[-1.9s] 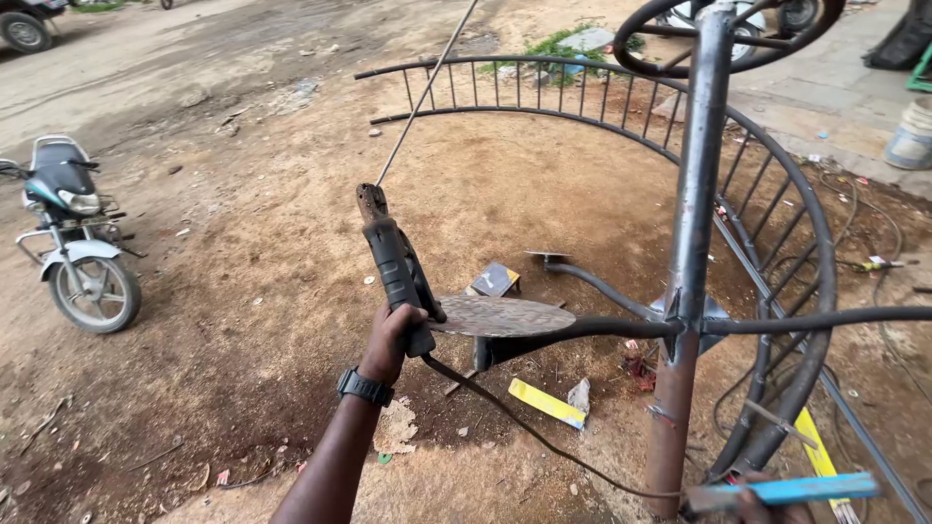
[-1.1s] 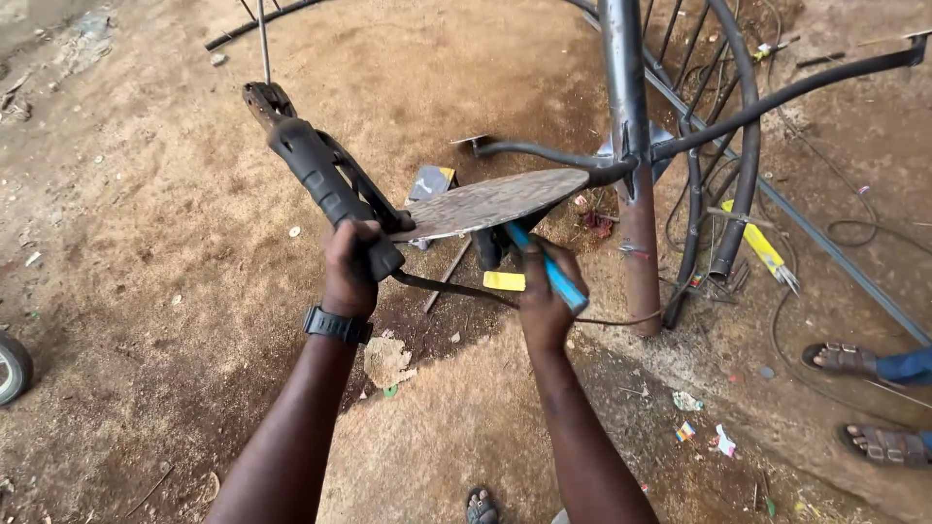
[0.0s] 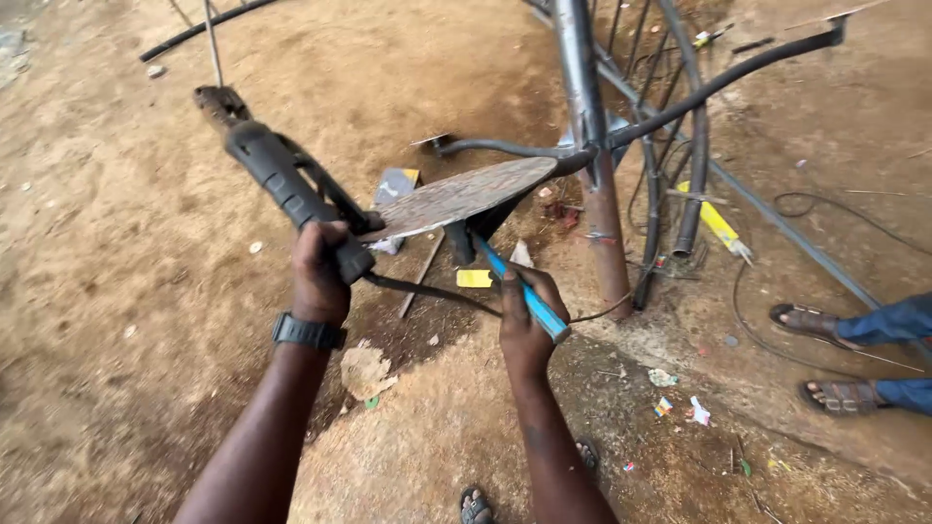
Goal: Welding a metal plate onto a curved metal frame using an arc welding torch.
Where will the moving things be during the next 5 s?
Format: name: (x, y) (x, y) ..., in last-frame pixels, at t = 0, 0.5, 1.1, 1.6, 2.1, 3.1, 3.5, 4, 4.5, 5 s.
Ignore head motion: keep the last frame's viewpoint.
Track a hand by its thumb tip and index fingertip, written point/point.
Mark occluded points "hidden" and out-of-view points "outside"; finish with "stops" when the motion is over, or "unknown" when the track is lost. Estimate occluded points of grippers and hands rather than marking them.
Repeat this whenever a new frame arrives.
black welding electrode holder with rod: (282, 182) (283, 174) (288, 167) (282, 164) (467, 224) (719, 308) (752, 305) (766, 327) (701, 336) (689, 315)
blue-handled chipping tool: (518, 288) (509, 290) (535, 306) (639, 411) outside hidden hidden hidden hidden hidden
short thin metal rod piece: hidden hidden hidden hidden hidden (514, 300) (481, 236) (481, 227) (482, 222) (478, 219)
right hand: (513, 272)/(512, 264) (496, 280)/(497, 270) (516, 283)/(516, 282) (617, 410)/(620, 410) outside (704, 353)/(724, 329) (757, 332)/(754, 286) (746, 369)/(743, 320) (689, 382)/(690, 316) (674, 354)/(669, 294)

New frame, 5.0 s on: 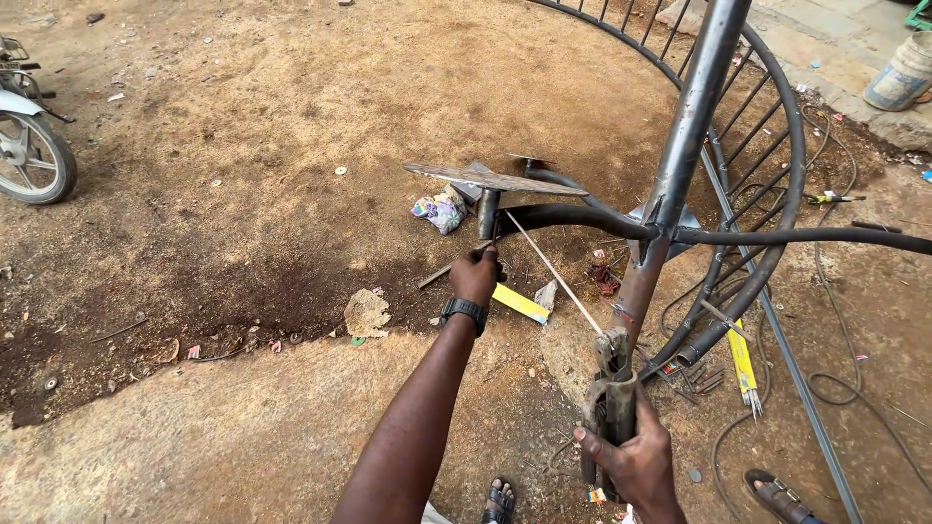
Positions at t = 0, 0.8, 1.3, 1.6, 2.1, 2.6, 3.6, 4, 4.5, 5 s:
black welding electrode holder with rod: (613, 408) (641, 398) (641, 407) (634, 411) (618, 413) (617, 414) (619, 414) (618, 415) (606, 410) (603, 415)
right hand: (579, 431)/(609, 383) (623, 411)/(630, 374) (624, 418)/(638, 377) (609, 427)/(643, 379) (592, 447)/(639, 376) (592, 442)/(636, 375) (585, 440)/(632, 371) (591, 445)/(639, 374) (579, 441)/(633, 370) (577, 451)/(634, 373)

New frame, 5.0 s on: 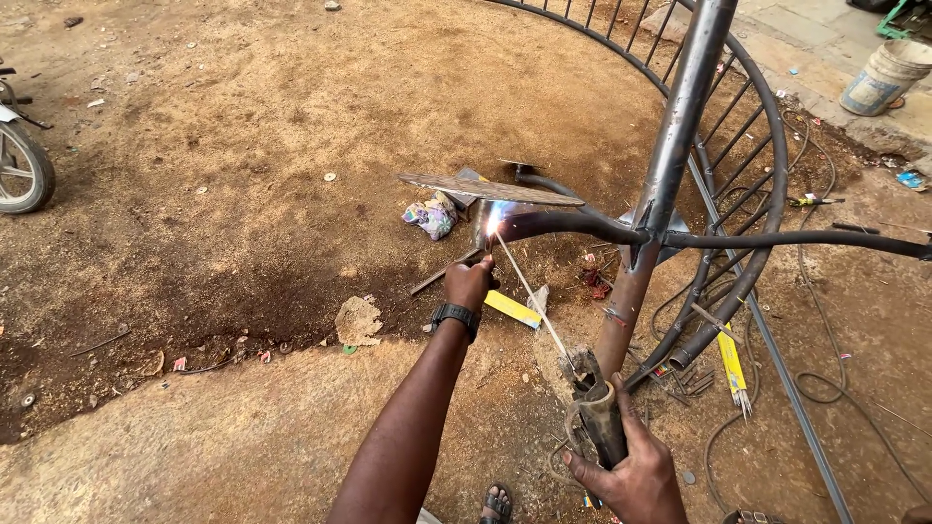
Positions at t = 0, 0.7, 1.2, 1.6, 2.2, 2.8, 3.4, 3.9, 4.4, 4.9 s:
black welding electrode holder with rod: (596, 419) (573, 433) (516, 463) (490, 471) (488, 461) (480, 450) (477, 454) (473, 451) stops
left hand: (487, 261)/(489, 270) (488, 266)/(488, 270) (487, 276)/(490, 278) (486, 274)/(486, 286) (464, 304)/(457, 309) (465, 100)/(458, 111) (477, 135)/(453, 147) (480, 146)/(455, 158) (477, 150)/(453, 159) (470, 150)/(447, 148)
right hand: (570, 456)/(625, 376) (554, 479)/(607, 387) (488, 510)/(562, 428) (457, 507)/(537, 443) (457, 494)/(537, 430) (453, 472)/(520, 432) (449, 469)/(514, 436) (447, 467)/(509, 437) stops

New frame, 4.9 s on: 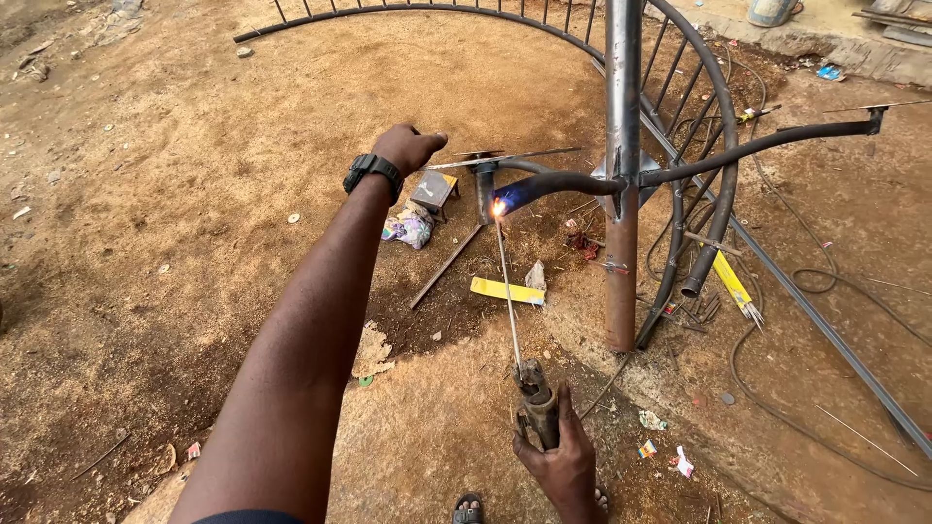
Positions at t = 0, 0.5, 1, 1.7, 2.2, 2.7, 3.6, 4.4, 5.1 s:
black welding electrode holder with rod: (537, 410) (536, 409) (537, 409) (532, 406) hidden hidden (620, 315) (607, 316) (604, 316)
left hand: (445, 136)/(420, 142) (444, 138)/(421, 146) (445, 136)/(423, 149) (441, 131)/(420, 148) (458, 112)/(432, 121) (470, 94)/(449, 120) (479, 96)/(435, 134) (494, 94)/(447, 126) (496, 94)/(449, 126)

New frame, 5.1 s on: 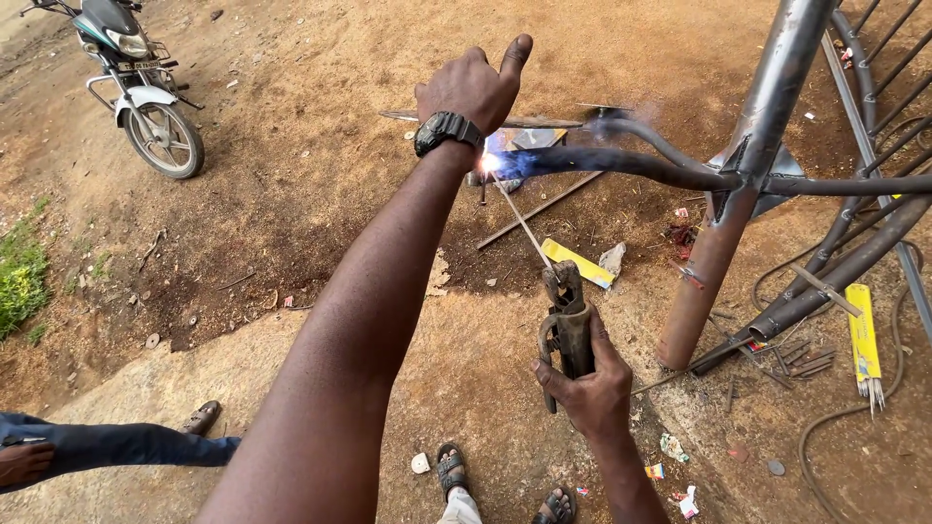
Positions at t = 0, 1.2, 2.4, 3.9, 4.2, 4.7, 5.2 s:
right hand: (535, 363)/(588, 305) (531, 363)/(584, 307) (528, 365)/(581, 310) (525, 362)/(578, 309) (525, 364)/(579, 309) (536, 370)/(570, 321) (531, 365)/(571, 314)

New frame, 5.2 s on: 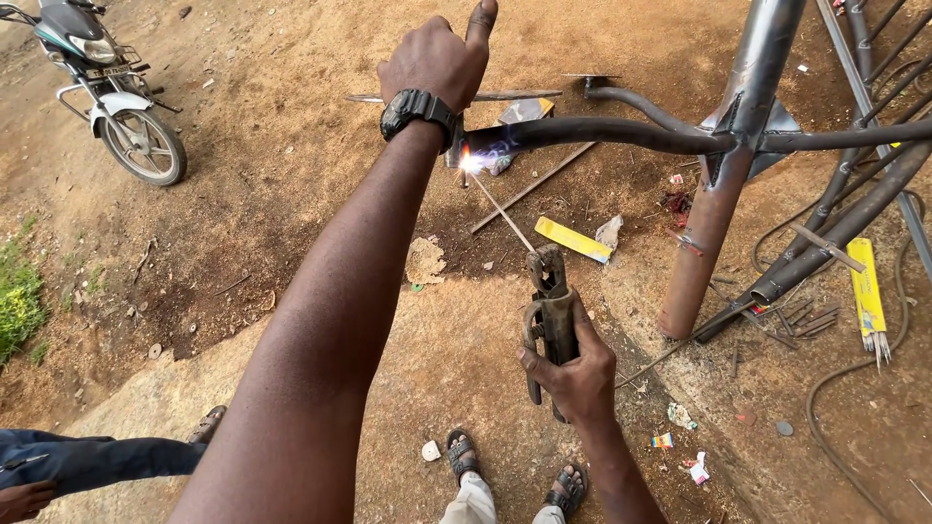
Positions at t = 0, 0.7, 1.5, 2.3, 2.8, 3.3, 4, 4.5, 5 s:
black welding electrode holder with rod: (552, 326) (551, 325) (549, 322) (549, 320) (549, 318) (548, 319) (545, 311) stops
right hand: (519, 352)/(558, 297) (520, 350)/(559, 296) (519, 348)/(551, 297) (520, 344)/(566, 286) (518, 344)/(567, 284) (518, 341)/(564, 285) (515, 335)/(553, 279) stops

